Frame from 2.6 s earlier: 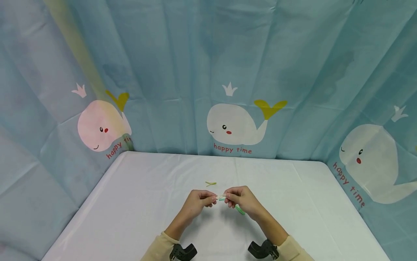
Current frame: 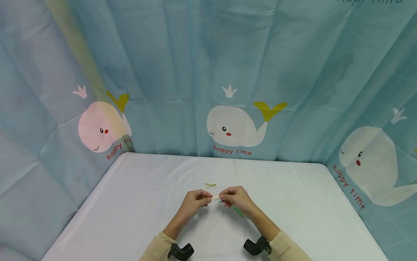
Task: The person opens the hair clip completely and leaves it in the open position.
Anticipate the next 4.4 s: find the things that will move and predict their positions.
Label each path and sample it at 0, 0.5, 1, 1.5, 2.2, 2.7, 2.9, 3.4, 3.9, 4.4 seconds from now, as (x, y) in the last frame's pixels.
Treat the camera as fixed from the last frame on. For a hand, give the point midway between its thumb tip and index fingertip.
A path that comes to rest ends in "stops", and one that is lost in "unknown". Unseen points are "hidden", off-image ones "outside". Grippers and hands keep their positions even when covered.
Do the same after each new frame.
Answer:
white hair clip: (216, 197) (212, 200) (207, 206) (204, 211) stops
left hand: (208, 200) (204, 203) (198, 209) (195, 215) (200, 208) (208, 203) (210, 202) (216, 202) stops
right hand: (215, 199) (211, 200) (206, 207) (204, 213) (215, 198) (225, 195) (226, 197) (226, 198) (226, 201) (226, 203)

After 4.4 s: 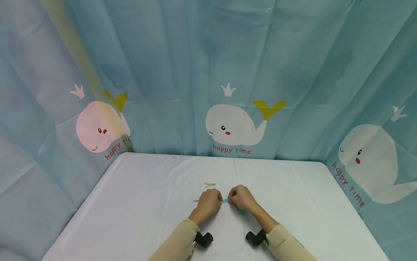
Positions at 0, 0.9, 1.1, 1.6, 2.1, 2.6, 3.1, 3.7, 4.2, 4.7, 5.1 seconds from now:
light blue hair clip: (225, 201) (225, 198) (225, 196) (227, 193) stops
left hand: (216, 204) (218, 201) (219, 199) (220, 194) stops
right hand: (225, 202) (225, 200) (225, 198) (226, 194) stops

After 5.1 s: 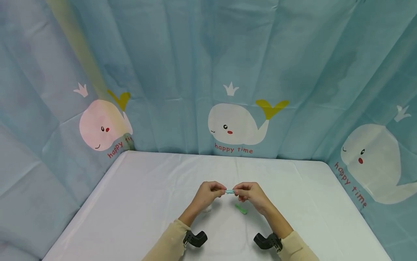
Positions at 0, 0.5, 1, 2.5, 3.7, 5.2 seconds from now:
left hand: (222, 192) (224, 194) (225, 197) (230, 206) (236, 211) (239, 206)
right hand: (230, 193) (232, 194) (233, 195) (239, 209) (242, 216) (245, 205)

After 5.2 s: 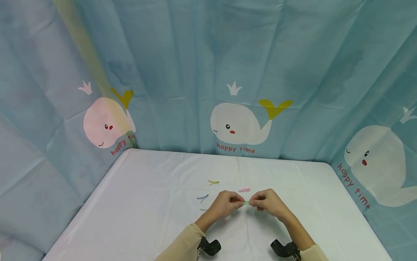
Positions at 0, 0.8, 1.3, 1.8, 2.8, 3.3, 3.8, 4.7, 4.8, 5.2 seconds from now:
green hair clip: (246, 203) (244, 200) (243, 201) (243, 201) (245, 201) (244, 202) (245, 205) (247, 213) (247, 214) (247, 217)
left hand: (241, 206) (238, 203) (237, 203) (237, 203) (239, 204) (237, 204) (237, 209) (238, 218) stops
right hand: (246, 205) (244, 202) (243, 202) (242, 202) (243, 201) (244, 203) (244, 206) (246, 214) (246, 214) (247, 217)

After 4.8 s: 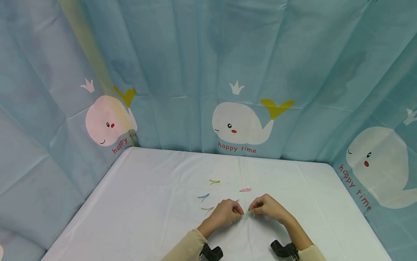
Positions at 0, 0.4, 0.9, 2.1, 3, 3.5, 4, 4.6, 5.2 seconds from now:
left hand: (238, 219) (239, 220) (237, 219) (234, 190) (238, 194) (237, 194) (238, 195) (238, 192) (240, 188)
right hand: (247, 214) (248, 217) (248, 217) (249, 193) (249, 192) (246, 192) (247, 191) (245, 189) (246, 186)

